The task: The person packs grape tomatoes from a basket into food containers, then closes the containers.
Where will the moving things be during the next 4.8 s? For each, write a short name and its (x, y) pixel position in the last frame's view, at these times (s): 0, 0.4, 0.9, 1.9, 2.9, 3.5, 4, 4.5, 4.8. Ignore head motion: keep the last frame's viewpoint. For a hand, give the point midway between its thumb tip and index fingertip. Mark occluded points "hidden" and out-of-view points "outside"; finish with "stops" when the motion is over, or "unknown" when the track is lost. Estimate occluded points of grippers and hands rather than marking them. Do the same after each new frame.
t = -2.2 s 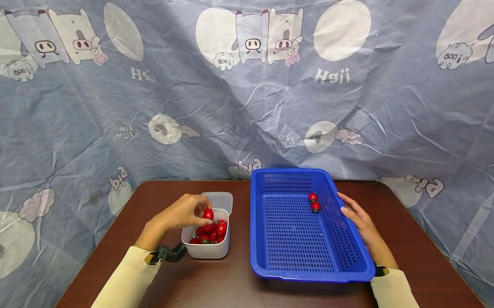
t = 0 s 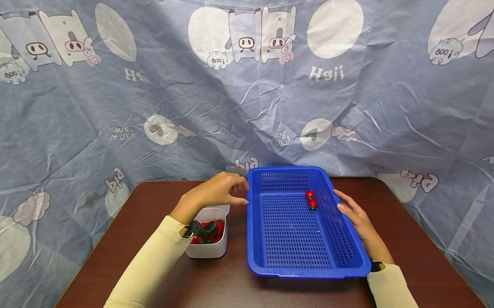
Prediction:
left hand: (252, 198) (272, 182) (298, 178) (323, 197) (319, 210) (321, 216) (321, 217) (317, 213) (314, 209)

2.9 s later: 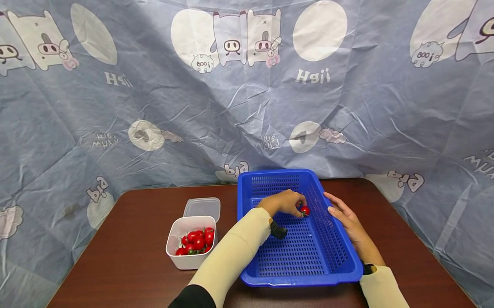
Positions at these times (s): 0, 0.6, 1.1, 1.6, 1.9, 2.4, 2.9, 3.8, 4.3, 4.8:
red grape tomato: (305, 210) (306, 215) (306, 216) (302, 211) (300, 208) (292, 203) (267, 198) (204, 206) (187, 220) (181, 230)
left hand: (310, 213) (312, 218) (312, 220) (308, 216) (305, 212) (297, 206) (273, 202) (210, 209) (194, 224) (188, 232)

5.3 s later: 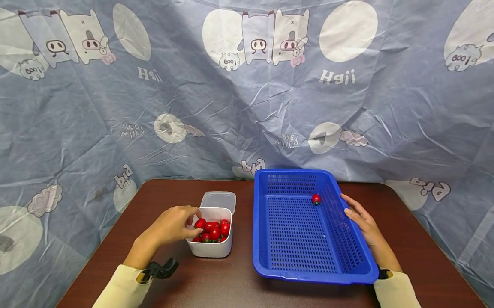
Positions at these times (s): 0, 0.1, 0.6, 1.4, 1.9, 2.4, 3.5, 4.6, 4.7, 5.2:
left hand: (206, 226) (206, 226) (206, 226) (216, 215) (236, 201) (266, 184) (317, 173) (328, 191) (327, 194) (326, 200)

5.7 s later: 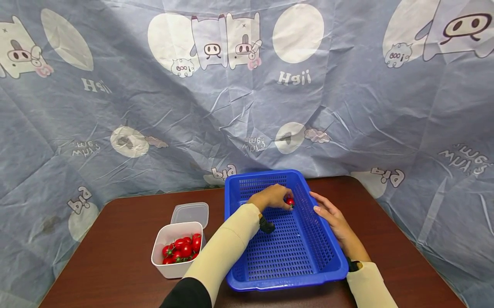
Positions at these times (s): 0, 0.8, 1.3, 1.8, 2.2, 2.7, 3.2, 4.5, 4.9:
red grape tomato: (290, 202) (291, 204) (290, 199) (286, 195) (278, 194) (240, 191) (204, 208) (166, 244) (166, 245)
left hand: (298, 205) (298, 207) (296, 202) (293, 198) (284, 197) (248, 196) (210, 211) (176, 245) (176, 246)

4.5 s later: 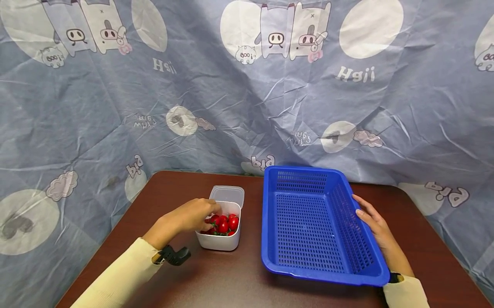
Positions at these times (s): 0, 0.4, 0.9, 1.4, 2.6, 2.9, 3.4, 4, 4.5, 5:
left hand: (220, 223) (220, 224) (220, 222) (218, 216) (216, 190) (219, 190) (223, 182) (229, 168) (227, 169) (226, 173)
right hand: (363, 205) (363, 204) (364, 205) (369, 204) (332, 194) (308, 196) (266, 182) (239, 171) (238, 170) (237, 176)

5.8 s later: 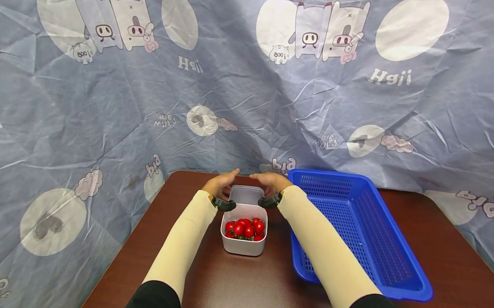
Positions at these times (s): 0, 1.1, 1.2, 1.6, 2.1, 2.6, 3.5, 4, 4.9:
translucent plastic container lid: (246, 195) (251, 184) (250, 185) (249, 188) (248, 196) (246, 206) (244, 222) stops
left hand: (242, 176) (243, 168) (243, 168) (239, 168) (234, 179) (228, 197) (227, 216) (228, 222) (242, 213)
right hand: (259, 180) (268, 164) (270, 164) (272, 172) (273, 187) (275, 206) (271, 228) (268, 235) (260, 222)

